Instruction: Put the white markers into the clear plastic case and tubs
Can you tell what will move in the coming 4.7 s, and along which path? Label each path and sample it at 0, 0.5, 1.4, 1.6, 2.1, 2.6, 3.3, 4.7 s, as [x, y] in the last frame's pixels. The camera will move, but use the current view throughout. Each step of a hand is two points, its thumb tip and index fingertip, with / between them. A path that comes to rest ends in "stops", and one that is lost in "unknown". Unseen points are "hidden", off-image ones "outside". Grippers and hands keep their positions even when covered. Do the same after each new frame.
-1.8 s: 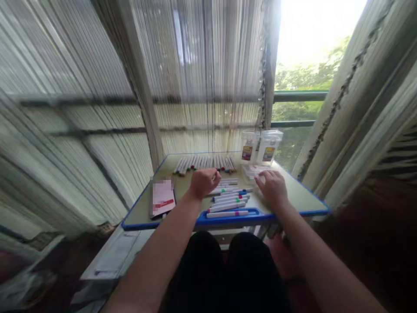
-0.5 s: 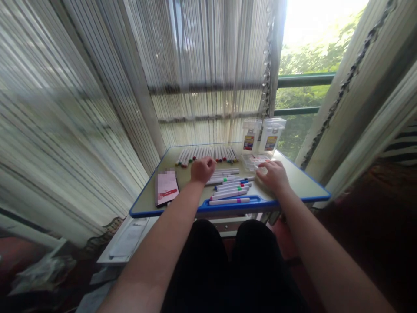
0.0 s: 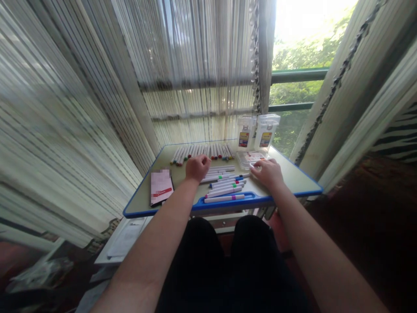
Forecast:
clear plastic hinged case: [251, 159] [251, 159] [239, 149] [230, 153] [224, 158] [223, 155] [223, 154] [208, 148]
left hand: [208, 159]/[208, 164] [209, 160]/[208, 165] [226, 173]/[216, 145] [227, 172]/[217, 148] [223, 165]/[215, 163] [221, 164]/[212, 156] [209, 152]/[208, 165] [204, 153]/[205, 148]
right hand: [252, 167]/[255, 168] [252, 169]/[254, 168] [246, 167]/[243, 163] [241, 167]/[237, 163] [238, 160]/[234, 146] [237, 160]/[229, 151] [240, 159]/[233, 151] [227, 171]/[225, 163]

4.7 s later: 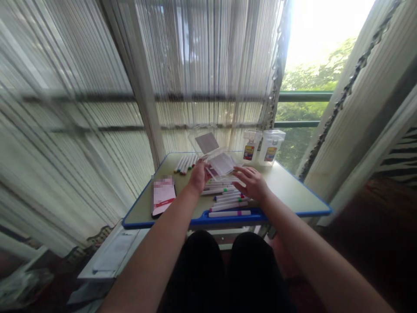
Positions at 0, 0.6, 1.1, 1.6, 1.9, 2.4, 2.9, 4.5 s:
clear plastic hinged case: [215, 158] [218, 166] [218, 169] [218, 167] [217, 167] [217, 168] [221, 167] [224, 190]
white marker with pale green band: hidden hidden hidden hidden [247, 165] [244, 158] [233, 169] [271, 157]
left hand: [210, 163]/[211, 158] [206, 164]/[207, 163] [206, 167]/[204, 168] [206, 167]/[203, 168] [205, 168]/[203, 168] [206, 167]/[205, 165] [208, 169]/[207, 165] [206, 156]/[220, 164]
right hand: [233, 183]/[231, 175] [241, 175]/[237, 174] [243, 179]/[240, 180] [246, 177]/[242, 175] [256, 165]/[252, 167] [260, 160]/[259, 163] [251, 165]/[248, 167] [259, 171]/[260, 172]

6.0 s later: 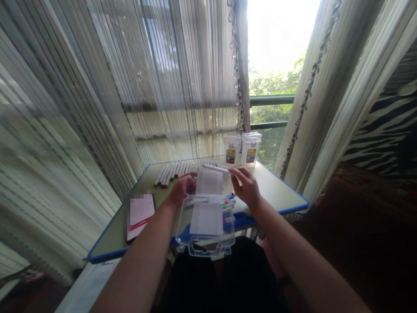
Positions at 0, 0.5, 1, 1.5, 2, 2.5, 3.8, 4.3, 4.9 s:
clear plastic hinged case: [208, 202] [210, 202] [208, 202] [207, 191] [208, 192] [210, 195] [214, 209] stops
white marker with pale green band: [216, 169] [216, 173] [218, 173] [223, 167] [218, 173] [219, 178] [210, 176] [211, 177] [214, 176]
left hand: [194, 183]/[197, 177] [194, 185]/[199, 180] [192, 182]/[197, 179] [189, 177]/[191, 174] [190, 178]/[192, 175] [193, 182]/[192, 183] [199, 190]/[207, 174] [201, 185]/[207, 175] [205, 177]/[208, 175]
right hand: [233, 178]/[226, 170] [235, 177]/[228, 173] [235, 176]/[231, 173] [233, 175]/[233, 174] [227, 189]/[218, 182] [224, 187]/[216, 180] [224, 181]/[221, 178] [225, 178]/[223, 169] [224, 179]/[223, 170]

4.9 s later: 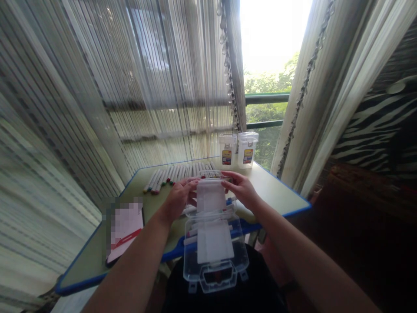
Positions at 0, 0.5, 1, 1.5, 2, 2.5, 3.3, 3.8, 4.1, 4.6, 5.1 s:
clear plastic hinged case: [212, 217] [212, 218] [207, 217] [198, 231] [200, 229] [199, 228] [197, 229] [197, 230] [196, 232] [194, 226] [197, 225]
white marker with pale green band: [210, 181] [210, 181] [208, 179] [193, 190] [190, 191] [190, 190] hidden hidden hidden hidden hidden
white marker with black band: hidden hidden hidden hidden [226, 187] [226, 175] [185, 201] [178, 202] [172, 206] [181, 199] [188, 194]
left hand: [200, 183]/[204, 180] [198, 182]/[204, 180] [194, 182]/[198, 181] [177, 195]/[179, 191] [177, 198]/[179, 195] [176, 197]/[177, 194] [175, 197]/[178, 196] stops
right hand: [221, 183]/[219, 174] [224, 180]/[219, 173] [230, 179]/[223, 174] [233, 197]/[227, 196] [240, 190]/[236, 188] [238, 187]/[235, 185] [197, 187]/[196, 182] [178, 175]/[178, 170] [168, 197]/[165, 190] [175, 200]/[171, 197] [194, 199]/[191, 196]

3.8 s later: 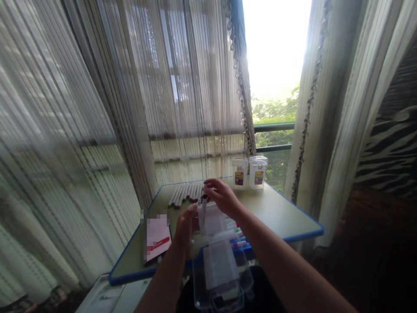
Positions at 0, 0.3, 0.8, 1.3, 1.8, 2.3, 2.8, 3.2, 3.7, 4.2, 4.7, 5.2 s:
white marker with black band: [203, 211] [197, 214] [203, 210] [209, 206] [216, 205] [220, 206] [218, 206] [216, 209] [217, 208] [218, 208] [214, 208] [214, 207]
left hand: [198, 206]/[201, 211] [198, 206]/[199, 211] [196, 206]/[200, 209] [198, 206]/[199, 209] [203, 207]/[202, 212] [208, 210]/[206, 208] [207, 210]/[206, 208] [205, 212]/[205, 208] [206, 211]/[206, 209] [208, 209]/[207, 205] [202, 209]/[201, 206] [201, 210]/[200, 207]
right hand: [203, 189]/[203, 185] [194, 207]/[192, 201] [199, 210]/[195, 208] [214, 211]/[211, 208] [226, 211]/[219, 202] [227, 209]/[220, 207] [232, 204]/[227, 197] [230, 206]/[230, 205] [231, 205]/[232, 195] [231, 205]/[229, 197] [242, 242]/[240, 239] [240, 238]/[239, 237]

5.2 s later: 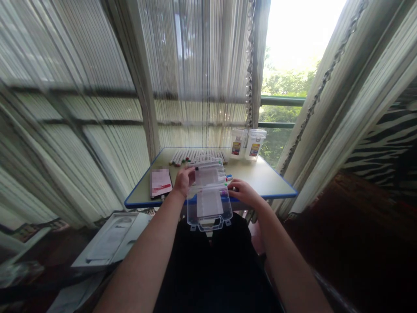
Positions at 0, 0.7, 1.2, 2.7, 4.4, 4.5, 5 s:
white marker with purple band: hidden [234, 171] [219, 168] [216, 169] hidden hidden [206, 174]
right hand: [226, 192]/[225, 192] [246, 172]/[245, 174] [231, 173]/[233, 171] [232, 170]/[230, 167] [195, 178]/[191, 178] [198, 179]/[191, 177] [205, 174]/[208, 168]

